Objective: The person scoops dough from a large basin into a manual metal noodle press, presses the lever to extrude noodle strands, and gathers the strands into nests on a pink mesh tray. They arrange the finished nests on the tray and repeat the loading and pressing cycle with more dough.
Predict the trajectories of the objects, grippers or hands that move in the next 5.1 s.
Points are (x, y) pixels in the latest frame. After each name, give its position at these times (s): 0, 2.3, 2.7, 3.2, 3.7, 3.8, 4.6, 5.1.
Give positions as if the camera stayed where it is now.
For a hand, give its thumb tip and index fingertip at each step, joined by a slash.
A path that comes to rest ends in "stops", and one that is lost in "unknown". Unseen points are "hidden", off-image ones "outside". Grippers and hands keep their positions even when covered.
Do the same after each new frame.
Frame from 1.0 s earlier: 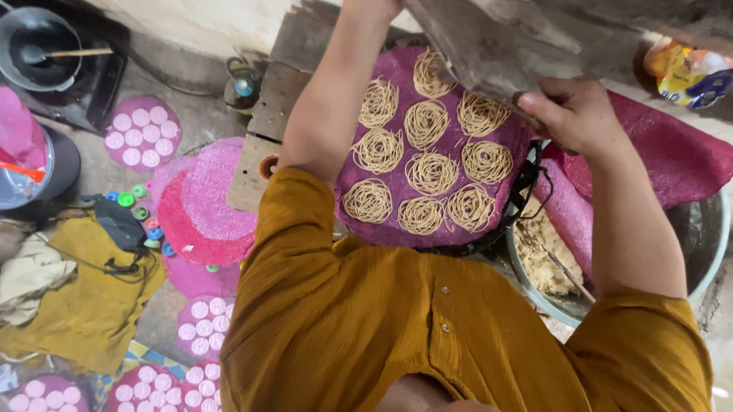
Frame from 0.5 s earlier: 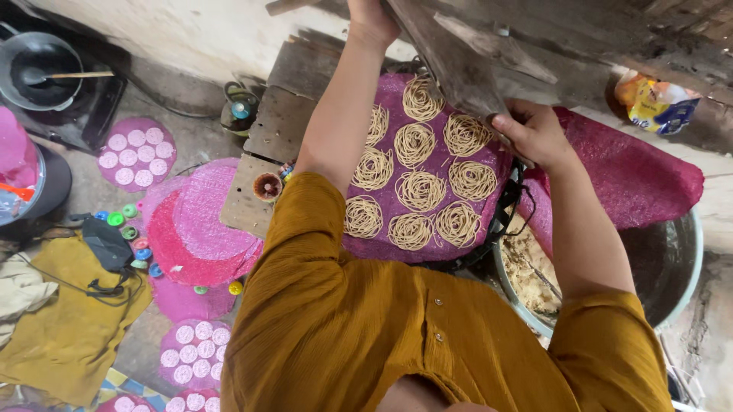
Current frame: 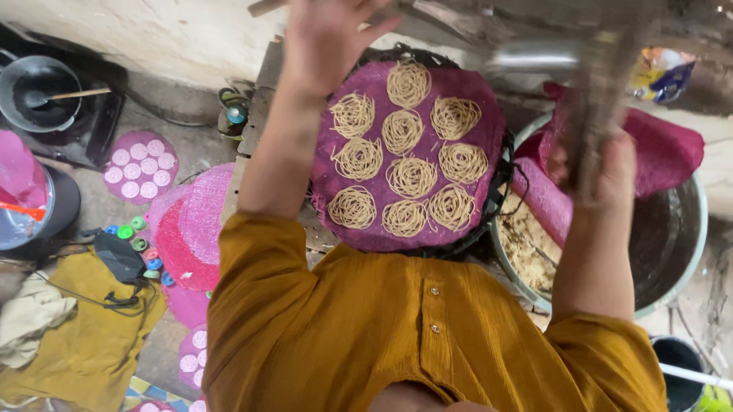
noodle press body with metal cylinder and wooden handles: (567, 59) (210, 226) (230, 216) (262, 208) (519, 215) (529, 236) (459, 197) (410, 213)
press plunger with wooden handle: (613, 69) (177, 208) (205, 198) (249, 185) (561, 266) (612, 270) (571, 246) (514, 251)
dark magenta round mesh sheet: (647, 149) (486, 127) (402, 174) (396, 161) stops
long wooden spatula: (545, 256) (545, 256) (545, 256) (545, 256) (552, 272) (553, 274) (558, 286) (537, 282)
left hand: outside (235, 193)/(215, 179) (267, 192)/(251, 171) (315, 196)/(296, 166) (507, 213)/(505, 205) (513, 226)/(513, 217) (499, 229)/(509, 209) (456, 239)/(465, 210)
right hand: (604, 120)/(578, 126) (542, 118)/(565, 84) (470, 212)/(499, 186) (479, 206)/(502, 183) (546, 240)/(565, 228) (576, 261)/(590, 250) (530, 272)/(545, 255) (521, 273)/(520, 272)

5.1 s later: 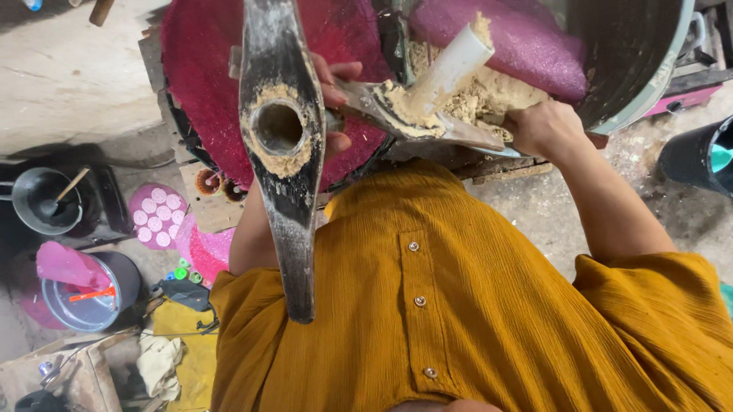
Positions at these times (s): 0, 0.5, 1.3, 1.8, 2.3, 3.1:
noodle press body with metal cylinder and wooden handles: (279, 128) (294, 138) (384, 89) (475, 41) (430, 42) (393, 69)
press plunger with wooden handle: (421, 105) (401, 117) (425, 109) (431, 110) (458, 73) (433, 105)
long wooden spatula: (538, 128) (537, 101) (626, 79) (578, 34) (635, 61) (554, 107)
scoop of beige dough: hidden hidden (522, 71) (485, 40) (436, 21) (400, 46)
left hand: (353, 129)/(336, 91) (356, 123)/(341, 77) (402, 102)/(400, 72) (455, 51)/(453, 33) (424, 31)/(420, 22) (413, 61)/(407, 32)
right hand: (514, 128)/(515, 127) (512, 102)/(516, 105) (652, 85)/(648, 64) (612, 21)/outside (643, 83)/(655, 59) (532, 111)/(540, 110)

